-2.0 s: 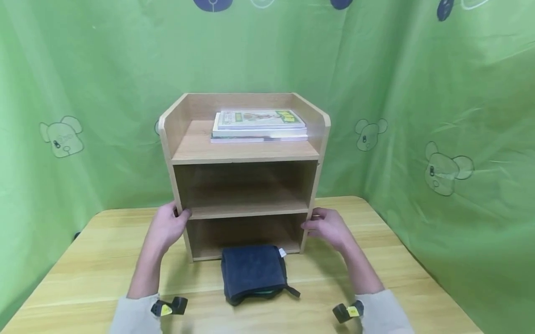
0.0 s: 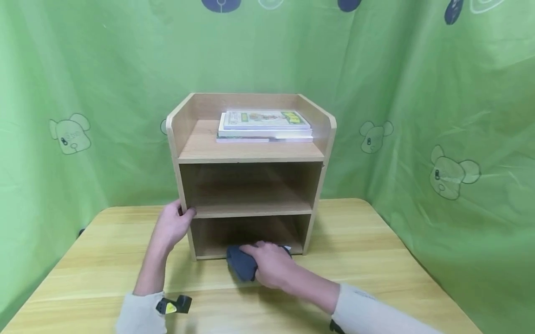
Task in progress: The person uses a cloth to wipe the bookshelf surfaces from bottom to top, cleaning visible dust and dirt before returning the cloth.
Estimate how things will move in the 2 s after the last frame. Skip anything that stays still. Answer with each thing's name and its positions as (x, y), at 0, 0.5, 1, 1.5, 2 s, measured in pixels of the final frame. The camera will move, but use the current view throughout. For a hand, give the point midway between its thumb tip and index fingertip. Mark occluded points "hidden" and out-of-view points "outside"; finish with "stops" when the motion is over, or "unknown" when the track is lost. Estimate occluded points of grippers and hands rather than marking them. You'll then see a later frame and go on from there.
dark blue-gray cloth with green lining: (249, 262) (296, 156) (314, 126) (308, 124) (307, 93)
right hand: (262, 257) (318, 160) (339, 132) (324, 127) (327, 105)

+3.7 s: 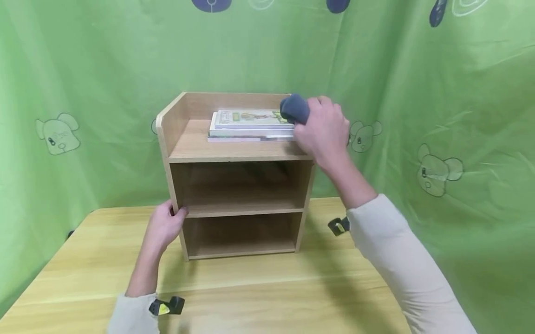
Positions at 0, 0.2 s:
dark blue-gray cloth with green lining: (297, 109) (294, 98)

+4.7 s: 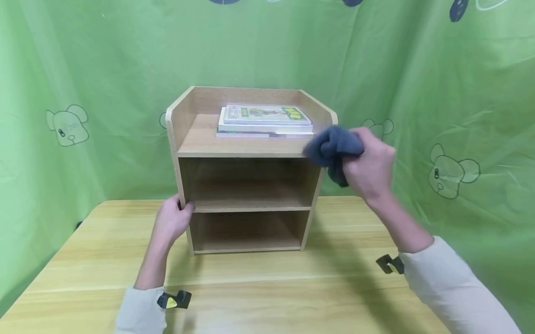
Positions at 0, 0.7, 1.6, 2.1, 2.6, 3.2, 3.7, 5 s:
dark blue-gray cloth with green lining: (335, 150) (350, 130) (323, 198) (314, 237) (318, 238) (340, 160) (343, 142) (312, 234)
right hand: (360, 142) (365, 116) (328, 195) (321, 236) (326, 233) (344, 155) (345, 141) (320, 235)

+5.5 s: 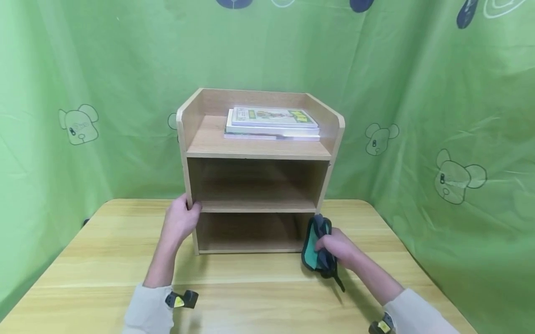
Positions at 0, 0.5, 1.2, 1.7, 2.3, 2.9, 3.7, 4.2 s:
dark blue-gray cloth with green lining: (319, 246) (325, 221) (357, 130) (343, 165) (255, 256) (245, 280) (249, 284) (249, 284)
right hand: (328, 244) (333, 217) (362, 129) (350, 162) (277, 255) (240, 285) (252, 264) (295, 193)

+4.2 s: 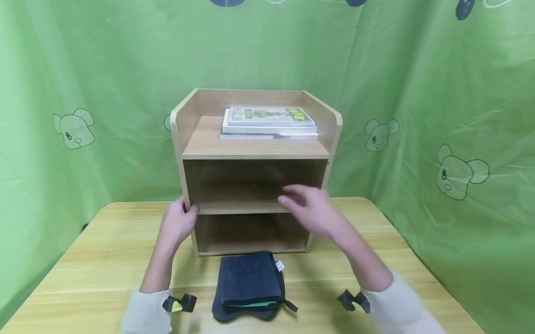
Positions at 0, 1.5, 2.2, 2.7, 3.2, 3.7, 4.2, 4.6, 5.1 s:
dark blue-gray cloth with green lining: (249, 285) (249, 285) (249, 285) (249, 285) (251, 285) (259, 257) (170, 183) (170, 204) (181, 234)
left hand: (212, 205) (213, 205) (211, 224) (265, 253) (281, 283) (269, 259) (189, 184) (182, 190) (204, 224)
right hand: (293, 193) (323, 196) stops

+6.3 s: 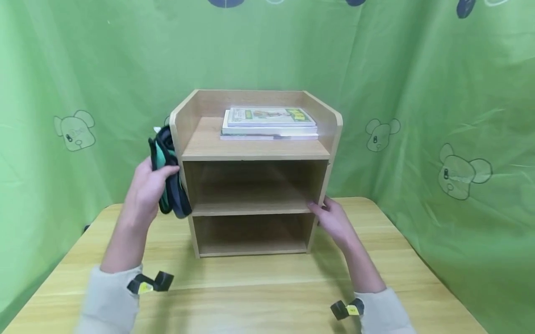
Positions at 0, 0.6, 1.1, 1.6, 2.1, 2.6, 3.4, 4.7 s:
dark blue-gray cloth with green lining: (170, 172) (160, 143) (176, 206) (184, 242) (177, 229) (163, 153) (167, 164) (180, 253)
left hand: (191, 160) (187, 139) (201, 202) (205, 239) (199, 224) (187, 149) (193, 163) (197, 249)

